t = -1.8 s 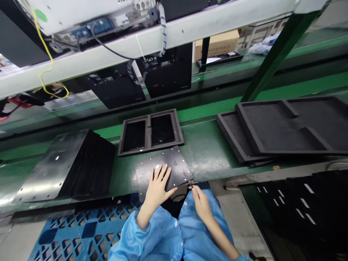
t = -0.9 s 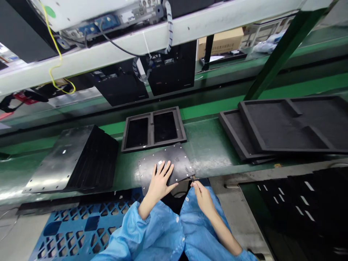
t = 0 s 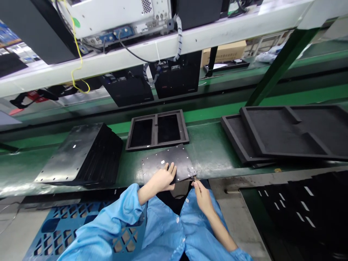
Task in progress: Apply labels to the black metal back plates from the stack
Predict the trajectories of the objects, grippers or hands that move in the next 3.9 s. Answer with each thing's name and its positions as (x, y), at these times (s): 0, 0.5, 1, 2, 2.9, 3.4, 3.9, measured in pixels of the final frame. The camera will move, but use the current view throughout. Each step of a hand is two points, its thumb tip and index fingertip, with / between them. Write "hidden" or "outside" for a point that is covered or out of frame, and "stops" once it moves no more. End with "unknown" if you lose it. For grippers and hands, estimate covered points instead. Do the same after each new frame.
black metal plate with small white sticker: (167, 165) (168, 166) (167, 158) (156, 142) (156, 142) (163, 156) (167, 163)
display panel with silver back and ribbon cable: hidden hidden (175, 172) (156, 169) (159, 173) (180, 119) (166, 125)
thin metal pry tool: (194, 179) (196, 180) (196, 180) (204, 150) stops
left hand: (172, 185)/(175, 167) (171, 178)/(179, 170) (164, 166)/(173, 157) (157, 138)/(161, 133) (159, 140)/(163, 136) (166, 165)/(172, 158) (170, 175)/(175, 166)
right hand: (195, 184)/(192, 188) (195, 183)/(191, 188) (195, 183)/(191, 188) (171, 184)/(161, 168) (187, 168)/(171, 166) (184, 114)/(184, 114) (177, 120)/(180, 117)

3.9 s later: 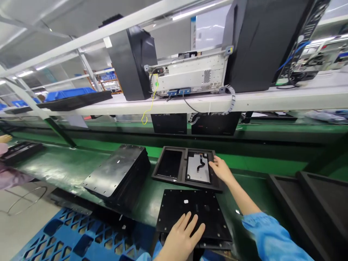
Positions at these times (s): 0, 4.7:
left hand: (195, 235)/(203, 225) (118, 188)/(111, 177)
right hand: (210, 164)/(211, 160) (155, 242)/(151, 238)

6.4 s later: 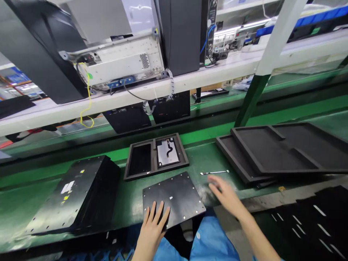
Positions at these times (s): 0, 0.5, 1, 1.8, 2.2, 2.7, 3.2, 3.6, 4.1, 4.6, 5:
thin metal pry tool: (215, 173) (213, 179) (199, 213) (199, 212) (198, 213) (199, 211) (199, 210) stops
left hand: (166, 227)/(170, 209) (166, 223)/(170, 206) (182, 215)/(180, 195) (185, 215)/(180, 194) (185, 216)/(180, 195) (185, 216)/(180, 195) (181, 215)/(179, 194) (176, 219)/(180, 196) (173, 183)/(168, 175) stops
right hand: (209, 187)/(205, 185) (215, 182)/(215, 184) (203, 217)/(199, 220) (202, 216)/(197, 220) (201, 217)/(196, 218) (201, 216)/(196, 216) (200, 214)/(196, 215) (201, 214)/(196, 211) (200, 213)/(197, 216) stops

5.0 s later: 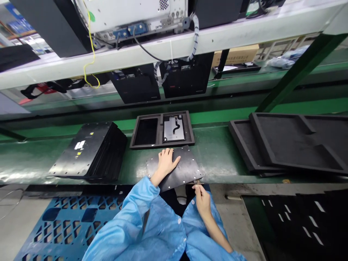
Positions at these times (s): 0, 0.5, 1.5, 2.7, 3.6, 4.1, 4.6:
black metal plate with small white sticker: (174, 169) (174, 168) (173, 168) (173, 168) (173, 166) (167, 157) (165, 143)
display panel with silver back and ribbon cable: hidden hidden hidden hidden hidden (173, 173) (165, 172)
left hand: (179, 157)/(174, 150) (179, 157)/(174, 150) (179, 157)/(173, 150) (185, 188)/(184, 165) (181, 180)/(188, 174) (165, 162)/(177, 156) (162, 139)/(172, 135)
right hand: (197, 187)/(192, 189) (197, 187)/(193, 190) (195, 185)/(192, 190) (196, 185)/(192, 190) (195, 181)/(194, 190) (195, 181)/(196, 190) (177, 184)/(169, 168)

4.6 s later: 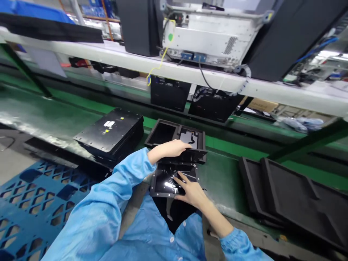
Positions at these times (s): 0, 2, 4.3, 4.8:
thin metal pry tool: hidden hidden (221, 195) (229, 223)
black metal plate with small white sticker: (184, 154) (176, 170) (177, 179) (188, 199)
display panel with silver back and ribbon cable: (174, 181) (164, 135) stops
left hand: (184, 149)/(193, 149) (186, 182)/(188, 177) (158, 187)/(158, 195) unknown
right hand: (178, 196)/(175, 178) (175, 128)/(177, 129) (218, 193)/(216, 203) (223, 215)/(215, 216)

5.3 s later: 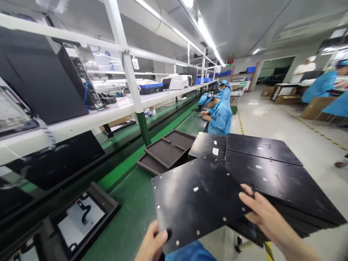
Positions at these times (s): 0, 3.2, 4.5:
thin metal pry tool: (253, 193) (55, 254) (140, 254)
right hand: (240, 195)/(235, 187) outside/(65, 251) outside

